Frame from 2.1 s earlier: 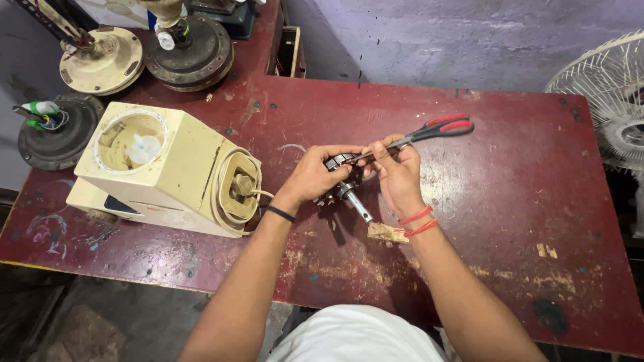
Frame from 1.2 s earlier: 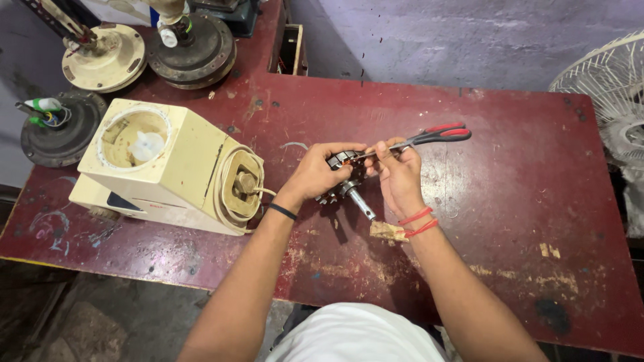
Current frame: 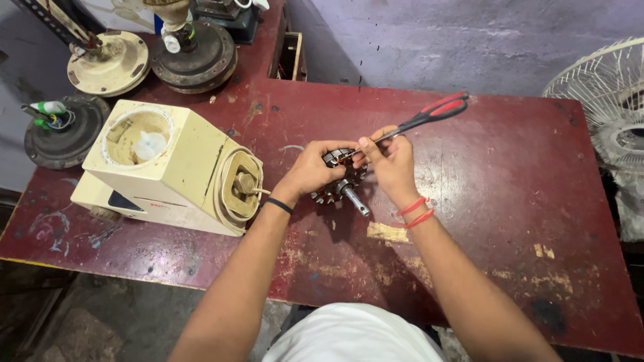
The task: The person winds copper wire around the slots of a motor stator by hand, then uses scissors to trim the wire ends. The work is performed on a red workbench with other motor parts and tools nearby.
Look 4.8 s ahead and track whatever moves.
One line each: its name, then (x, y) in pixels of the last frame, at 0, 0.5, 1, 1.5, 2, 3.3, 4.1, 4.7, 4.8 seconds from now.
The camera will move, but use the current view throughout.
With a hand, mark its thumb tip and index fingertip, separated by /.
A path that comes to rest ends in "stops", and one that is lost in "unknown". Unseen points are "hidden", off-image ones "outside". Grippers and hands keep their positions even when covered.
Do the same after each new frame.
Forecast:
round motor stator with copper windings: (338, 178) (336, 182) (359, 203) stops
scissors with red and black handles: (411, 123) (455, 155) (444, 151) (432, 147) (430, 155) (429, 153) (445, 167) stops
left hand: (343, 171)/(358, 146) (334, 171)/(342, 148) (354, 190)/(370, 173) (351, 184)/(368, 174) (347, 174)/(367, 174) stops
right hand: (365, 139)/(374, 139) (419, 157)/(418, 158) (402, 162)/(405, 162) (392, 159)/(395, 158) (391, 164)/(396, 165) (389, 164)/(395, 164) (407, 169)/(411, 170) (404, 174)/(409, 175) (406, 175)/(410, 175)

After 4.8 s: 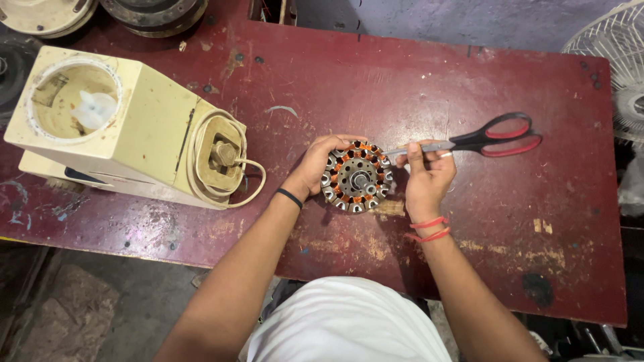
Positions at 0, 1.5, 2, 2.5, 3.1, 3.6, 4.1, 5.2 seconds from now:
scissors with red and black handles: (460, 143) (436, 117) (437, 121) (438, 124) (445, 137) (444, 137) (477, 146) (433, 107)
left hand: (345, 144)/(366, 142) (352, 156)/(367, 142) (350, 157)/(365, 144) (350, 158)/(366, 145) (350, 156)/(366, 143) (350, 159)/(366, 145) (353, 161)/(358, 145) (361, 165)/(358, 152)
right hand: (411, 146)/(416, 147) (394, 137)/(397, 137) (390, 139)/(396, 139) (388, 143)/(392, 141) (393, 147)/(400, 146) (388, 148)/(394, 148) (434, 147)/(434, 148) (392, 131)/(396, 129)

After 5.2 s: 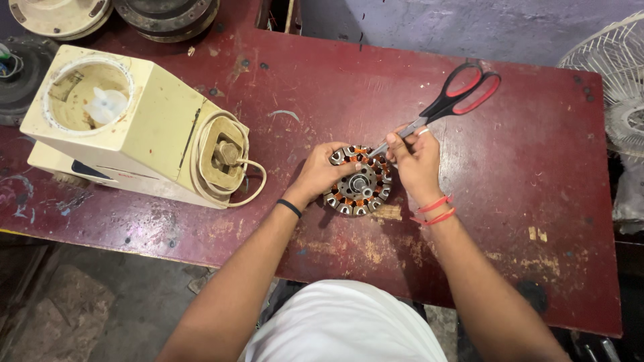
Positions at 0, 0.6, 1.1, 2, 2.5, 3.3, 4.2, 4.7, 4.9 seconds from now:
scissors with red and black handles: (430, 114) (437, 128) (413, 99) (411, 105) (394, 99) (438, 163) (464, 156) (431, 124) (419, 103)
right hand: (390, 136)/(395, 134) (387, 145)/(391, 143) (379, 133)/(386, 133) (377, 136)/(384, 134) (370, 138)/(377, 138) (388, 161)/(390, 160) (413, 153)/(415, 152) (385, 141)/(386, 141) (381, 131)/(381, 132)

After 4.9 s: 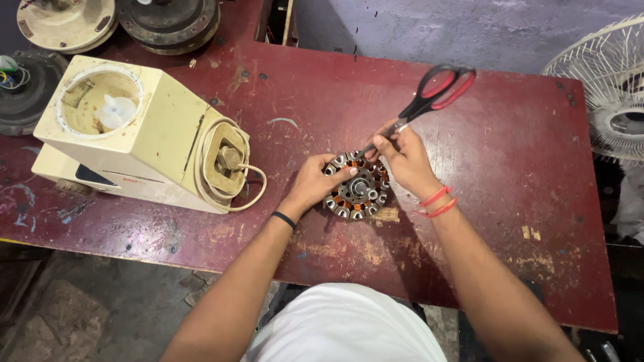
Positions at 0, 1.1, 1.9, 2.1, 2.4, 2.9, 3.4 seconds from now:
scissors with red and black handles: (413, 110) (403, 110) (361, 128) (399, 106) (416, 127) (463, 144) (452, 137)
left hand: (354, 170)/(349, 170) (354, 169)/(345, 172) (352, 169)/(347, 169) (354, 169)/(346, 168) (354, 168)/(347, 170) (339, 165)/(343, 173) (342, 182)/(341, 177)
right hand: (377, 137)/(377, 137) (368, 142)/(371, 143) (357, 153)/(357, 153) (368, 141)/(369, 141) (374, 149)/(376, 150) (418, 153)/(417, 152) (404, 153)/(402, 150)

